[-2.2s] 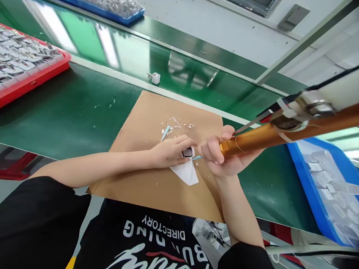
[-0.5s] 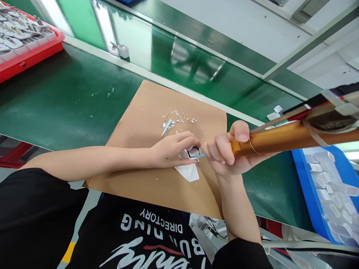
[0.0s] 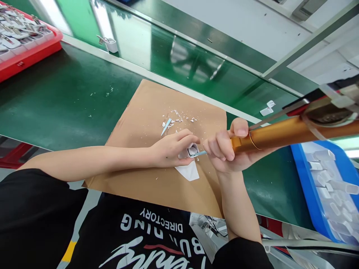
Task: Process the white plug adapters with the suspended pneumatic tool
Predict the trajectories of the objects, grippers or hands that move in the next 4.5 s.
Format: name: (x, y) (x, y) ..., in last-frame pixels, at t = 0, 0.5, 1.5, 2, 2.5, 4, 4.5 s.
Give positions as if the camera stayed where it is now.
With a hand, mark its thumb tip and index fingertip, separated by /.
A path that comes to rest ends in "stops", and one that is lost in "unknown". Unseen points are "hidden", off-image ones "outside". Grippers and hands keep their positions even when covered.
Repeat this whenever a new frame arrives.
white plastic adapter housing: (192, 150) (193, 150) (192, 150) (191, 149) (192, 149) (163, 101) (163, 101)
left hand: (192, 157)/(197, 145) (192, 158)/(198, 143) (191, 158)/(198, 144) (189, 156)/(197, 145) (188, 153)/(197, 142) (192, 150)/(198, 155) (193, 160)/(195, 160)
right hand: (303, 140)/(244, 141) (304, 141)/(246, 140) (298, 137)/(247, 140) (300, 151)/(246, 139) (297, 136)/(243, 137) (296, 139)/(239, 140) (295, 147)/(241, 146)

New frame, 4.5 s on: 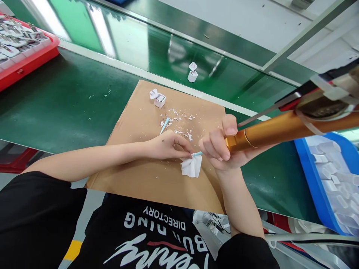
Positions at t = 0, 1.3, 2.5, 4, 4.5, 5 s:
orange and white pneumatic dispensing tool: (297, 125) (320, 98) (311, 97) (295, 123) stops
white plastic adapter housing: (159, 99) (153, 54) (146, 47) stops
white plastic adapter housing: (192, 75) (192, 75) (197, 122) (193, 148) (189, 145) (188, 145)
left hand: (193, 158)/(195, 157) (159, 57)/(153, 49) (183, 130)/(190, 123) (191, 154)/(192, 146) (196, 157)/(189, 145) (198, 158)/(190, 146)
right hand: (291, 139)/(236, 140) (286, 119)/(232, 129) (287, 118)/(233, 127) (291, 127)/(238, 134) (289, 126)/(241, 131) (294, 125)/(243, 137)

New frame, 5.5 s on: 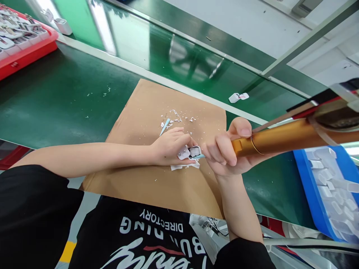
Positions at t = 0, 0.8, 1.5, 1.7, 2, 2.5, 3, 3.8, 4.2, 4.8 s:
orange and white pneumatic dispensing tool: (303, 133) (303, 132) (303, 131) (303, 132) (304, 133) (304, 133) (305, 133) (340, 97) (317, 103) (330, 112)
white plastic adapter housing: (193, 152) (193, 152) (192, 151) (193, 151) (193, 152) (193, 152) (193, 153) (189, 79) (179, 75) (179, 75)
white plastic adapter housing: (235, 98) (235, 98) (235, 98) (235, 98) (235, 98) (235, 98) (235, 98) (235, 98) outside (183, 57)
left hand: (197, 162)/(191, 149) (194, 159)/(190, 150) (191, 157)/(193, 148) (191, 157)/(194, 148) (192, 157)/(194, 149) (192, 158)/(195, 148) (191, 159)/(194, 151) (191, 82)/(190, 76) (164, 66)/(164, 63) (154, 100)/(162, 91)
right hand: (297, 141)/(252, 141) (298, 138)/(252, 140) (306, 145)/(249, 140) (307, 142)/(250, 139) (301, 139)/(250, 143) (309, 148)/(250, 142) (307, 150)/(249, 143) (284, 130)/(237, 129) (277, 131)/(234, 129) (281, 129)/(238, 130)

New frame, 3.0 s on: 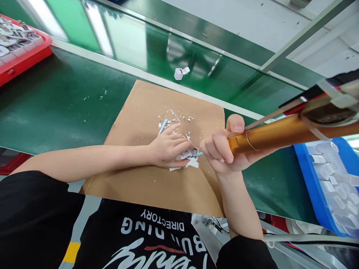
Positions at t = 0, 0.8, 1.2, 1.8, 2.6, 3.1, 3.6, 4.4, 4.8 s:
orange and white pneumatic dispensing tool: (297, 129) (335, 90) (313, 97) (325, 106) (326, 117) (318, 118) (321, 121) (321, 121) (324, 119)
white plastic adapter housing: (191, 152) (185, 77) (175, 74) stops
white plastic adapter housing: (179, 74) (179, 74) (160, 51) (158, 87) (178, 104) (196, 139) (195, 142) stops
left hand: (189, 158)/(192, 150) (188, 80)/(187, 74) (160, 65)/(160, 62) (150, 101)/(158, 91) (169, 120)/(174, 109) (185, 152)/(195, 142) (192, 152)/(202, 143) stops
right hand: (300, 146)/(243, 140) (279, 126)/(232, 126) (272, 127)/(229, 126) (277, 125)/(233, 127) (274, 126)/(229, 131) (278, 127)/(229, 137) (280, 133)/(227, 132) (275, 133)/(237, 137) (282, 132)/(239, 137)

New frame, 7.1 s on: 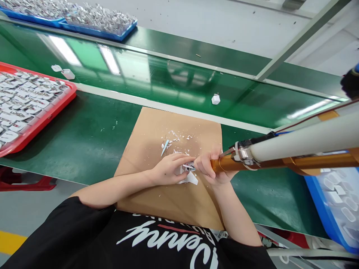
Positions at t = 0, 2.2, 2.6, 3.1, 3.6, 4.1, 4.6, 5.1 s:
orange and white pneumatic dispensing tool: (266, 156) (255, 129) (269, 141) (274, 148) (273, 150) (272, 151) (273, 150) (272, 162)
white plastic adapter housing: (188, 167) (172, 87) stops
white plastic adapter housing: (215, 99) hidden (186, 139) (190, 152) (190, 151) (188, 150) (191, 167) (188, 165)
right hand: (241, 164)/(215, 161) (235, 154)/(207, 155) (241, 155)/(213, 157) (242, 157)/(213, 159) (242, 156)/(211, 159) (242, 156)/(211, 160) (243, 156)/(212, 159) (238, 166)/(214, 167)

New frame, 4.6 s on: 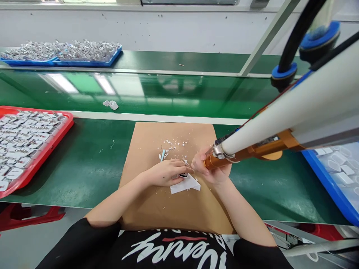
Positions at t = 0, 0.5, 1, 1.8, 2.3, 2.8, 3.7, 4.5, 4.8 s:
orange and white pneumatic dispensing tool: (255, 144) (253, 156) (247, 150) (243, 154) (243, 154) (245, 155) stops
white plastic adapter housing: (183, 173) (189, 170) (194, 172) (191, 173) (191, 174) (191, 173) (192, 171) (189, 171) (189, 170)
left hand: (183, 178)/(193, 175) (192, 177)/(195, 167) (195, 177)/(196, 167) (196, 178)/(194, 170) (196, 179)/(193, 171) (195, 178)/(194, 169) (191, 176)/(196, 162) (191, 176)/(190, 153) (190, 176)/(190, 152)
right hand: (230, 155)/(204, 162) (226, 165)/(205, 170) (227, 167)/(207, 168) (226, 161)/(208, 166) (222, 163)/(209, 167) (224, 164)/(207, 168) (229, 162)/(209, 164) (222, 162)/(212, 166) (223, 163)/(211, 167)

